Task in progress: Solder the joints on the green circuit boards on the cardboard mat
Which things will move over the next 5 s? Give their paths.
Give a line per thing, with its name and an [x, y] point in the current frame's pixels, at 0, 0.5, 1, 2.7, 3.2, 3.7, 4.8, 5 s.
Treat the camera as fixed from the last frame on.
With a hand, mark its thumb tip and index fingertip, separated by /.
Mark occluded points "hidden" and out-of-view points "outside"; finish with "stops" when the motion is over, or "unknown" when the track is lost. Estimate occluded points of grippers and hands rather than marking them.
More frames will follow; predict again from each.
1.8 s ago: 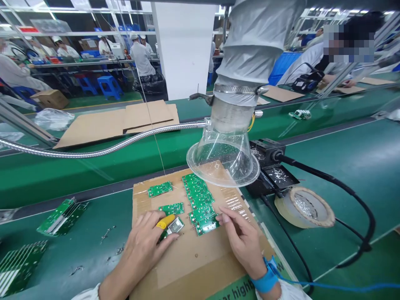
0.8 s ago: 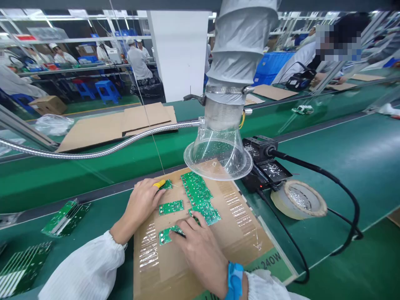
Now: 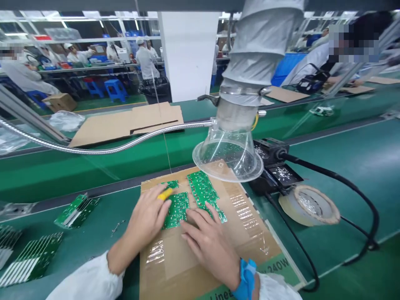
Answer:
black soldering iron: [286, 157] [286, 157] [286, 157] [305, 161] [328, 167] [376, 236] [269, 246] [269, 248]
thin solder wire: [168, 155] [168, 155] [168, 155] [168, 155] [168, 155] [155, 160] [210, 227] [211, 227]
green circuit board: [176, 222] [183, 210] [176, 207] stops
green circuit board: [169, 186] [181, 182] [177, 179] stops
left hand: [169, 204]/[171, 194] [185, 196]/[181, 188] [186, 206]/[183, 188] unknown
right hand: [185, 232]/[180, 225] [186, 213]/[184, 209] [211, 228]/[207, 210] [297, 158]/[296, 153] [334, 161]/[322, 163] outside/[371, 231] [261, 238]/[259, 236] [260, 240]/[258, 238]

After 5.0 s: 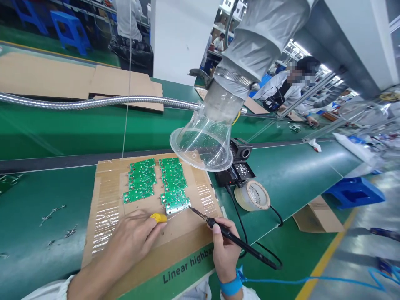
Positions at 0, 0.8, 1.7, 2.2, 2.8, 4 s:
black soldering iron: [221, 228] [220, 228] [221, 220] [220, 219] [219, 218] [215, 212]
thin solder wire: [176, 213] [178, 212] [180, 209] [180, 208] [181, 206] [171, 203]
left hand: [163, 221]/[155, 231] [166, 219]/[157, 229] [168, 216]/[159, 224] [170, 213]/[162, 221] [173, 210]/[161, 220] [157, 213]/[148, 226]
right hand: [216, 223]/[214, 221] [215, 223]/[213, 221] [216, 213]/[216, 215] [215, 212]/[215, 214] [214, 212]/[213, 212] [210, 207]/[208, 206]

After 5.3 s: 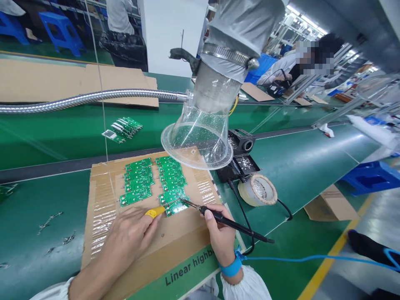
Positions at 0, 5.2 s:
black soldering iron: [214, 215] [220, 206]
thin solder wire: [171, 203] [146, 223]
left hand: [158, 214]/[151, 226] [121, 215]/[135, 200]
right hand: [207, 210]/[205, 208] [221, 206]/[220, 203]

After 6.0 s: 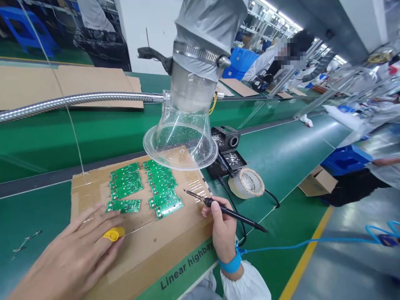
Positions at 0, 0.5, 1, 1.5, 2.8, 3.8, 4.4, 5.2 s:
black soldering iron: [217, 207] [210, 205] [209, 207] [207, 206] [208, 210] [204, 201] [197, 202] [197, 201]
thin solder wire: [139, 227] [151, 212] [164, 202] [166, 200] [167, 203] [158, 202] [156, 201] [149, 201]
left hand: [120, 238]/[128, 235] [127, 238]/[127, 240] [146, 216]/[143, 226] [152, 212]/[147, 219] [153, 214]/[151, 219] [147, 214]/[136, 229] [147, 212]/[135, 228] [141, 213]/[128, 225]
right hand: [214, 200]/[211, 199] [204, 201]/[204, 200] [201, 202]/[200, 201] [199, 203]/[199, 200] [201, 205]/[199, 204] [199, 197]/[197, 195] [189, 200]/[187, 196] [191, 199]/[190, 194]

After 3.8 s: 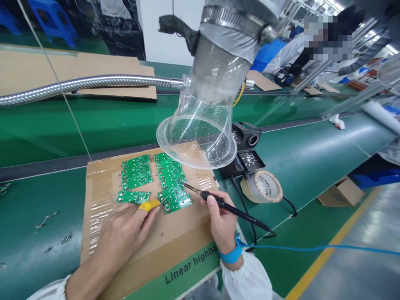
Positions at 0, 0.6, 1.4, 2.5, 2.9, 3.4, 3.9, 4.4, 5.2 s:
black soldering iron: [216, 201] [207, 201] [208, 200] [221, 197] [220, 196] [221, 194] [220, 193] [224, 193] [294, 210]
thin solder wire: [168, 197] [166, 195] [159, 195] [181, 185] [182, 184] [184, 181] [184, 180] [182, 179] hidden
left hand: [156, 208]/[144, 220] [157, 205]/[144, 219] [150, 206]/[138, 216] [168, 193]/[164, 200] [169, 192]/[164, 200] [172, 187]/[163, 199] [172, 185]/[166, 196] [173, 184]/[163, 193] [153, 194]/[148, 199]
right hand: [211, 196]/[209, 193] [199, 198]/[198, 194] [202, 198]/[201, 192] [213, 191]/[212, 190] [213, 190]/[211, 189] [214, 189]/[212, 188] [213, 188]/[211, 186] [216, 187]/[215, 184] [296, 207]/[291, 209]

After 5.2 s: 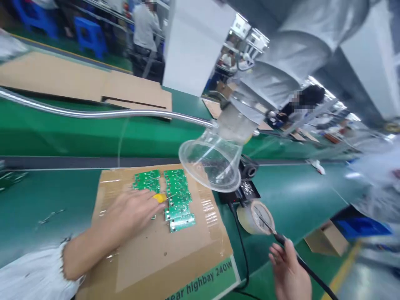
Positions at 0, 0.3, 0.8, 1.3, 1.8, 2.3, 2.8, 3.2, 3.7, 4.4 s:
black soldering iron: [283, 242] [226, 208] [211, 208] [210, 209] [209, 209] [210, 208] [217, 208] stops
thin solder wire: hidden hidden [174, 197] [176, 196] [175, 196] [177, 196] [184, 190] stops
left hand: [162, 205]/[154, 210] [165, 203]/[158, 207] [164, 204]/[157, 209] [167, 203]/[161, 208] [167, 202]/[159, 210] [168, 202]/[160, 208] [172, 193]/[166, 202] [171, 195]/[165, 204] [173, 192]/[165, 200] [170, 191]/[166, 200]
right hand: [284, 237]/[279, 240] [224, 205]/[221, 204] [206, 201]/[205, 205] [204, 202]/[202, 203] [203, 202]/[202, 203] [203, 202]/[202, 203] [213, 201]/[211, 201] [208, 201]/[206, 200] stops

